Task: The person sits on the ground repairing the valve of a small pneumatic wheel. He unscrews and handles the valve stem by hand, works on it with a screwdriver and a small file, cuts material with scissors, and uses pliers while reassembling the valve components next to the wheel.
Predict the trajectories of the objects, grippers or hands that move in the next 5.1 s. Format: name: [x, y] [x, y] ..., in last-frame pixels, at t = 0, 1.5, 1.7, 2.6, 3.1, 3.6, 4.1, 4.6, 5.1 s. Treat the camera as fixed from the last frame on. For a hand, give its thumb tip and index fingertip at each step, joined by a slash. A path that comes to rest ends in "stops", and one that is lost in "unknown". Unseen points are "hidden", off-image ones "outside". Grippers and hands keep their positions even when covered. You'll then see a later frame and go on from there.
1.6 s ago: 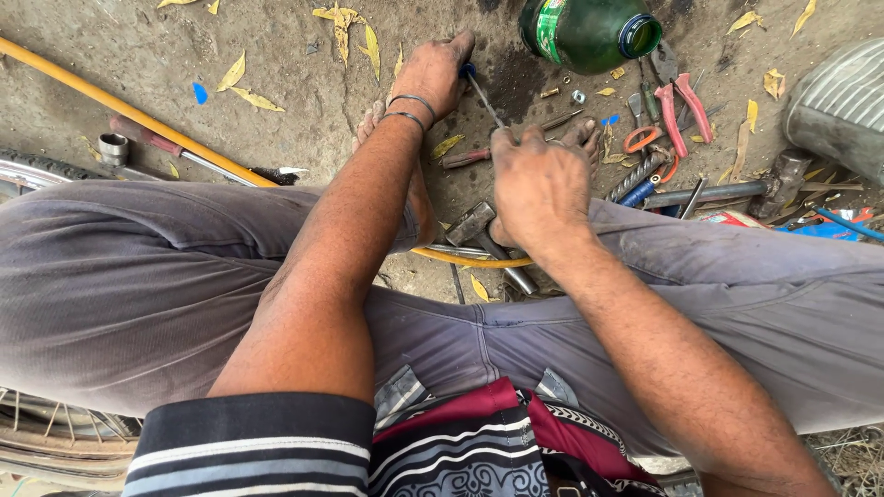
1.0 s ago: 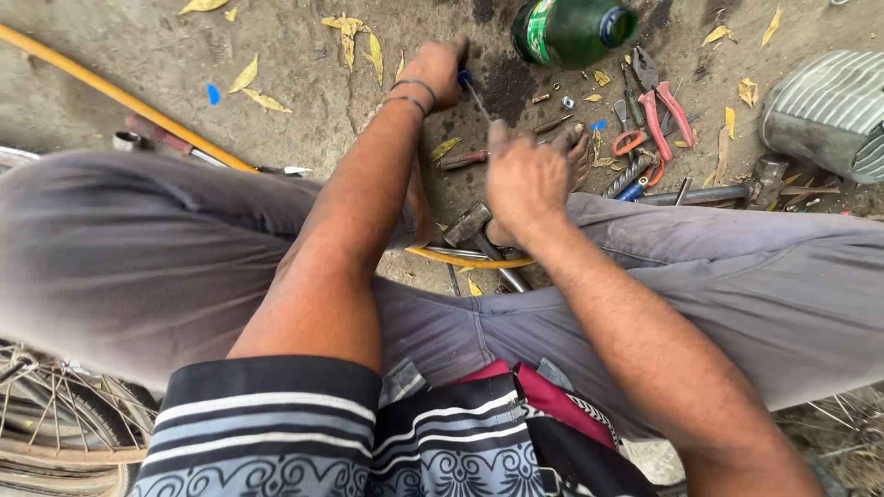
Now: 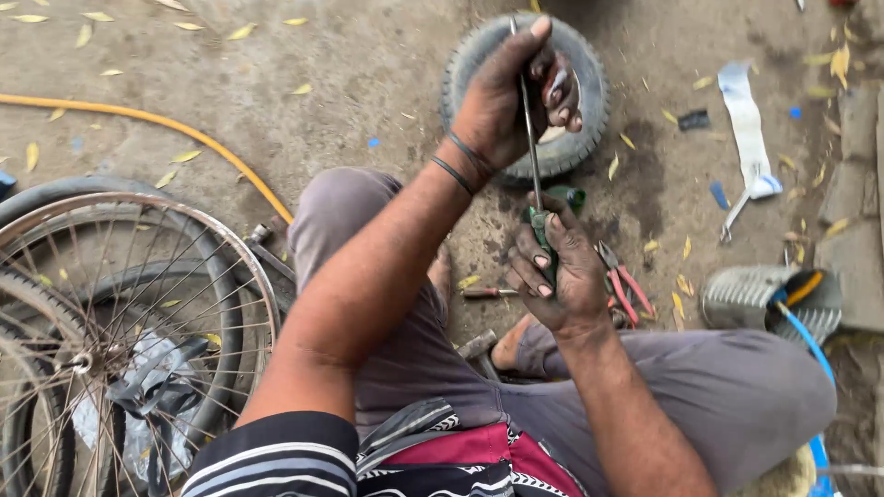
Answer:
blue bottle cap: hidden [550, 76] [534, 76] [503, 11] [520, 60] [527, 66] hidden hidden hidden
green-handled screwdriver: [536, 186] [552, 121] [543, 102] [568, 101] [584, 100] [583, 108] [605, 100] [567, 134] [558, 146]
left hand: [532, 19]/[529, 75] [561, 55]/[558, 49] [587, 61]/[561, 76] outside/[515, 7] [509, 21]/[537, 56] [525, 39]/[541, 70] [582, 65]/[569, 92] [590, 102]/[584, 99] [588, 77]/[579, 88]
right hand: [562, 219]/[536, 199] [542, 204]/[529, 206] [540, 189]/[523, 215] [552, 210]/[547, 201] [558, 224]/[566, 182] [556, 224]/[563, 186] [588, 197]/[573, 168] [561, 191]/[571, 172] [563, 197]/[569, 195]

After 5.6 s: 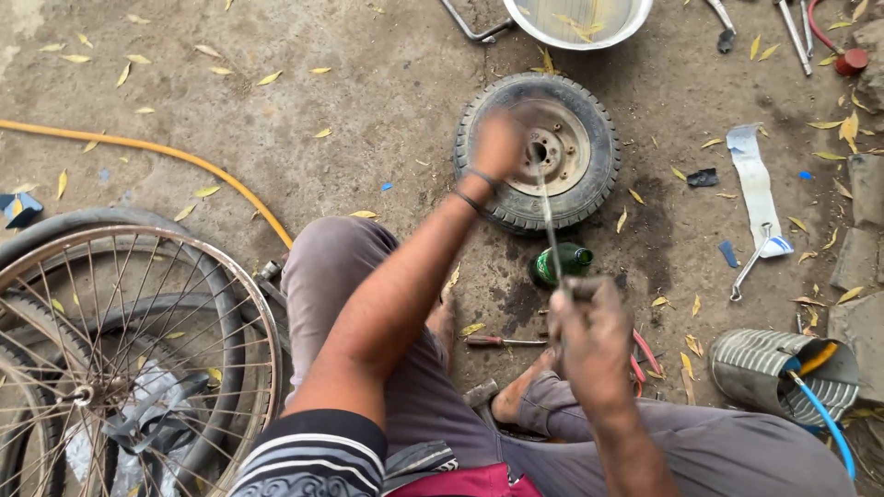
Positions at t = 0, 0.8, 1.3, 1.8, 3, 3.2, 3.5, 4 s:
blue bottle cap: hidden [528, 136] hidden hidden hidden hidden [576, 194] [610, 227]
green-handled screwdriver: [554, 251] [557, 269] [487, 344] [494, 338] stops
small brass valve stem: hidden hidden [542, 318] [542, 318] [542, 318] [542, 318] [566, 304] [650, 255]
left hand: [522, 123]/[526, 107] [504, 66]/[549, 120] unknown
right hand: [563, 294]/[566, 286] [555, 304]/[564, 291] [497, 371]/[494, 351] [497, 356]/[506, 342] [542, 330]/[559, 324] [537, 318]/[549, 305] [575, 290]/[580, 286] [658, 262]/[667, 256]

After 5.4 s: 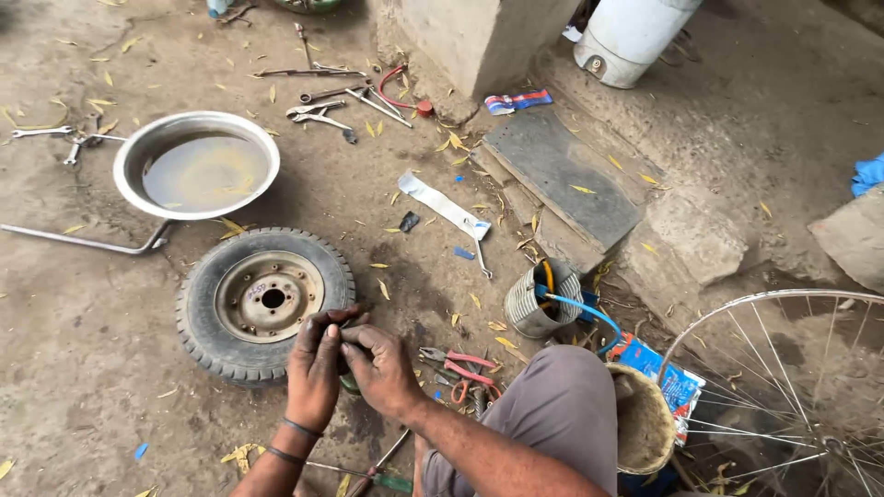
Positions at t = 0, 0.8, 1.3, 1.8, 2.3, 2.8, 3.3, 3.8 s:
blue bottle cap: hidden hidden [351, 328] [345, 329] [344, 330] [346, 332] [332, 337] [321, 349]
small brass valve stem: hidden hidden [360, 340] [355, 340] [353, 342] [348, 347] [342, 351] [343, 352]
left hand: [332, 330]/[345, 317] [329, 336]/[333, 331] [336, 335]/[341, 328] [331, 337]/[336, 334] [330, 339]/[335, 336] [336, 339]/[338, 342] [332, 344]/[326, 341] [320, 349]/[319, 343]
right hand: [344, 347]/[336, 337] [350, 348]/[346, 331] [365, 347]/[361, 335] [362, 347]/[358, 335] [360, 349]/[356, 337] [354, 353]/[352, 343] [345, 358]/[344, 346] [352, 359]/[349, 352]

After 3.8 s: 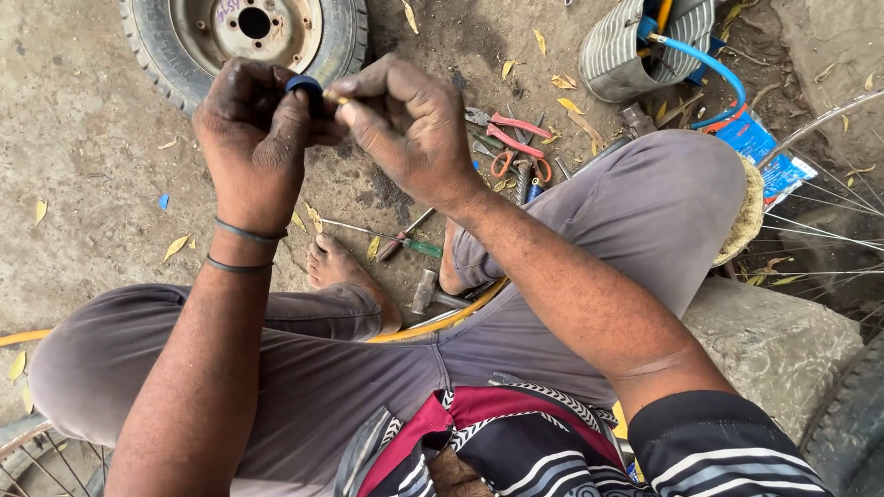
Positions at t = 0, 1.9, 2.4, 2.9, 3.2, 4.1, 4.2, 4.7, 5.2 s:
blue bottle cap: [304, 90] hidden hidden hidden [309, 107] [331, 67] [338, 61] [340, 25] [342, 21]
orange-handled scissors: [517, 157] [517, 157] [517, 157] [517, 157] [517, 157] [517, 157] [517, 157] [510, 150] [501, 168]
red-handled pliers: [499, 127] [499, 127] [499, 127] [499, 127] [499, 127] [486, 118] [483, 116] [466, 121] [446, 124]

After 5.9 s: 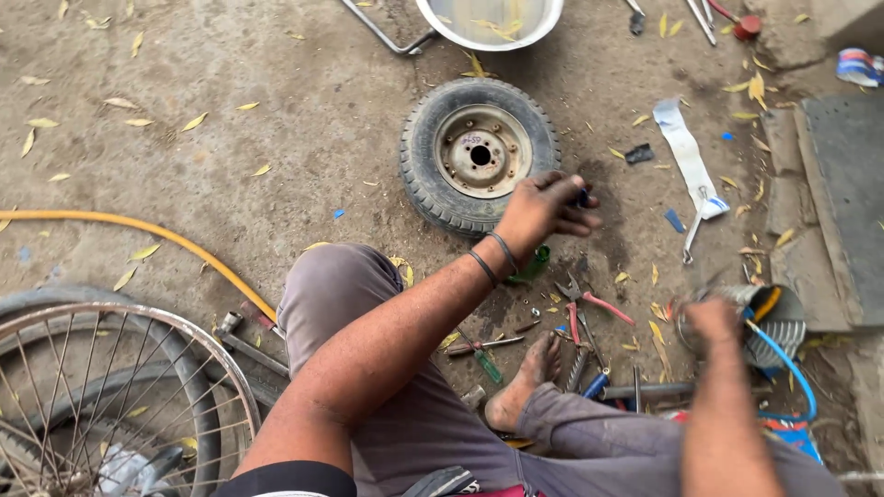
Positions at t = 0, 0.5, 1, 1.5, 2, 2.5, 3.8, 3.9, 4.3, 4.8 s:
blue bottle cap: [581, 196] [549, 208] [552, 227] [554, 238] [564, 239] [575, 240] [571, 253] [575, 246] stops
orange-handled scissors: [695, 301] [694, 279] [645, 303] [634, 308] [634, 287] [635, 288] [628, 283] [631, 285] [641, 308] [636, 283]
left hand: [573, 183]/[585, 186] [540, 197]/[563, 190] [547, 197]/[558, 232] [555, 210]/[559, 239] [568, 234]/[572, 234] [573, 246]/[565, 248] [574, 267]/[575, 247] [571, 255]/[570, 246] [575, 256]/[568, 257] [577, 258]/[578, 243]
right hand: [669, 299]/[688, 307] [669, 250]/[658, 229] [594, 272]/[596, 251] [579, 277]/[577, 259] [593, 261]/[584, 264] [596, 272]/[594, 270] [605, 268]/[585, 273] [604, 270]/[589, 271] [589, 280]/[588, 274] [609, 264]/[596, 270]

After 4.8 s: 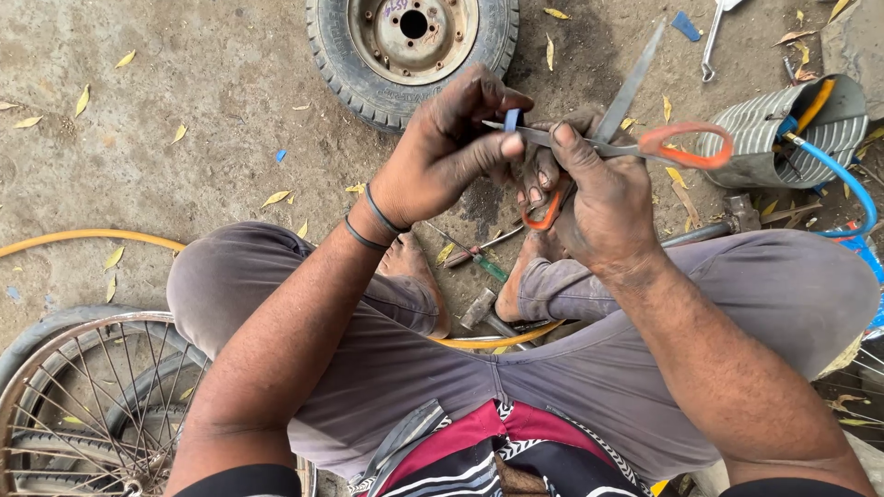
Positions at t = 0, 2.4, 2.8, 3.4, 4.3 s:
blue bottle cap: [512, 121] hidden hidden [468, 142] [481, 147]
orange-handled scissors: [602, 149] [587, 47] [655, 132] [602, 182] [572, 160]
right hand: [566, 132]/[554, 143] [575, 23]/[590, 13] [668, 44]/[685, 32] [517, 173]/[531, 161] [522, 163]/[529, 173]

